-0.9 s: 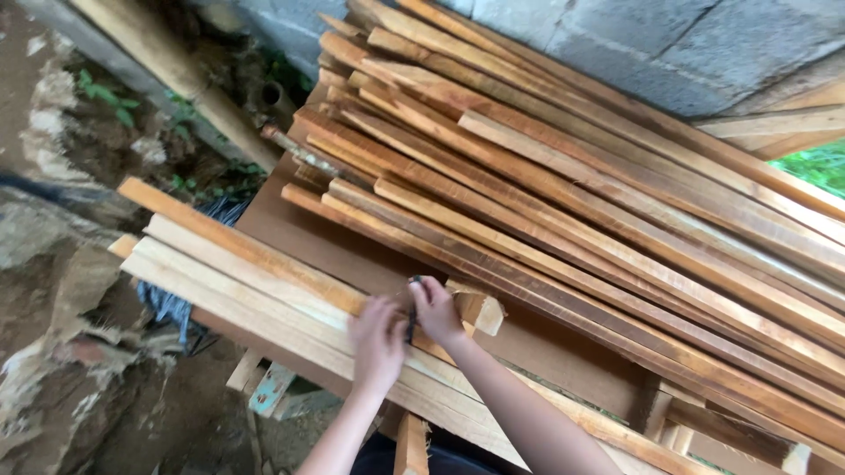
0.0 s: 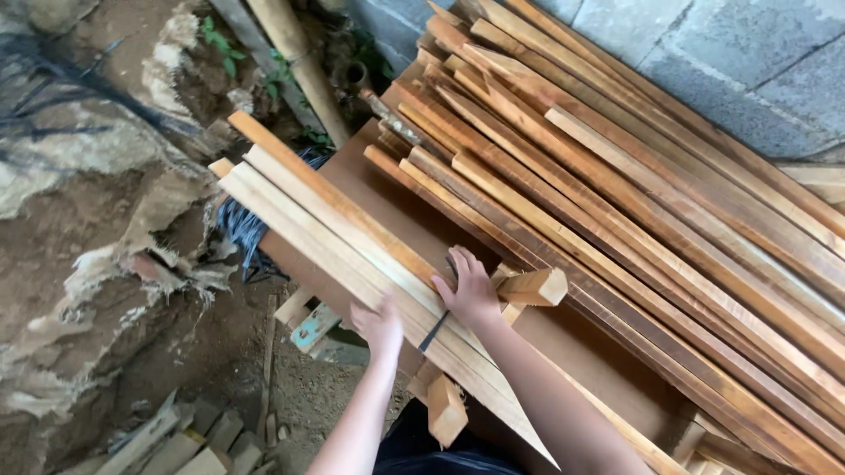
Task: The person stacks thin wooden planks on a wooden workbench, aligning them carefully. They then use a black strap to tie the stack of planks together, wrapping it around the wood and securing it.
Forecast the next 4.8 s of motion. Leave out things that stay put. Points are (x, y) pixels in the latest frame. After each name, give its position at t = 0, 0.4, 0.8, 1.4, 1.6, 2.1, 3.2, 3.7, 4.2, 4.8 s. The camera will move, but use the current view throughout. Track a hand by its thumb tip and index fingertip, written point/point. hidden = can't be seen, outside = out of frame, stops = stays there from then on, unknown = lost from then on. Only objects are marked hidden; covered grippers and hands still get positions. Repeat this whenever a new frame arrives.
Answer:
black tie strap: hidden hidden hidden hidden hidden hidden (288, 269) (332, 324) (566, 355) (603, 468)
left hand: (392, 297)/(355, 301) (424, 325)/(403, 299) (426, 329)/(403, 299) (344, 321)/(352, 305) (269, 273)/(280, 266) (241, 249)/(253, 237) (286, 245)/(291, 251) (342, 355)/(352, 336) (467, 373)/(468, 356) (579, 439)/(573, 389)
right hand: (433, 281)/(450, 251) (441, 351)/(456, 305) (452, 352)/(457, 310) (414, 302)/(450, 298) (267, 310)/(300, 302) (304, 250)/(311, 250) (273, 286)/(287, 296) (309, 338)/(339, 311) (548, 379)/(542, 362) outside

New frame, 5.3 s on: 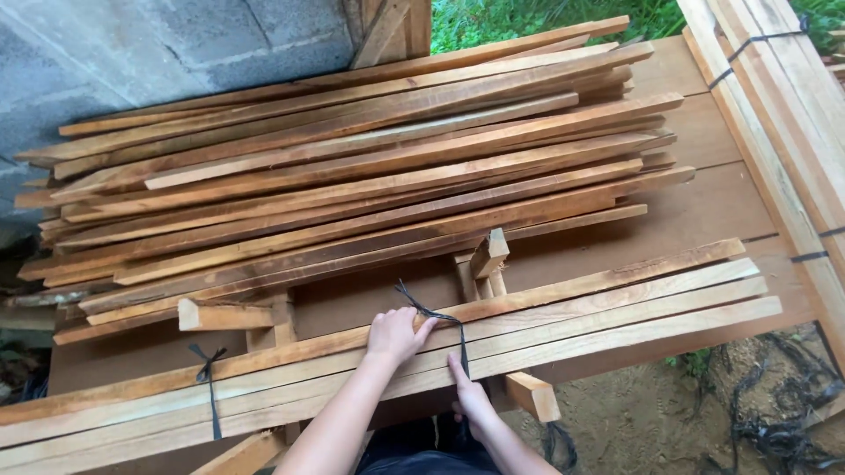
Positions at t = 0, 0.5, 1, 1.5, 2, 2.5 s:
black tie strap: (461, 332) (473, 339) (429, 292) (416, 287) (430, 300) (442, 321)
left hand: (433, 320)/(410, 321) (442, 342)/(417, 307) (434, 390)/(423, 325) (435, 397)/(422, 331) (433, 395)/(422, 327) (440, 392)/(424, 332)
right hand: (453, 357)/(442, 387) (464, 356)/(451, 391) (421, 317)/(422, 316) (419, 298)/(437, 318) (422, 322)/(424, 304) (425, 342)/(429, 307)

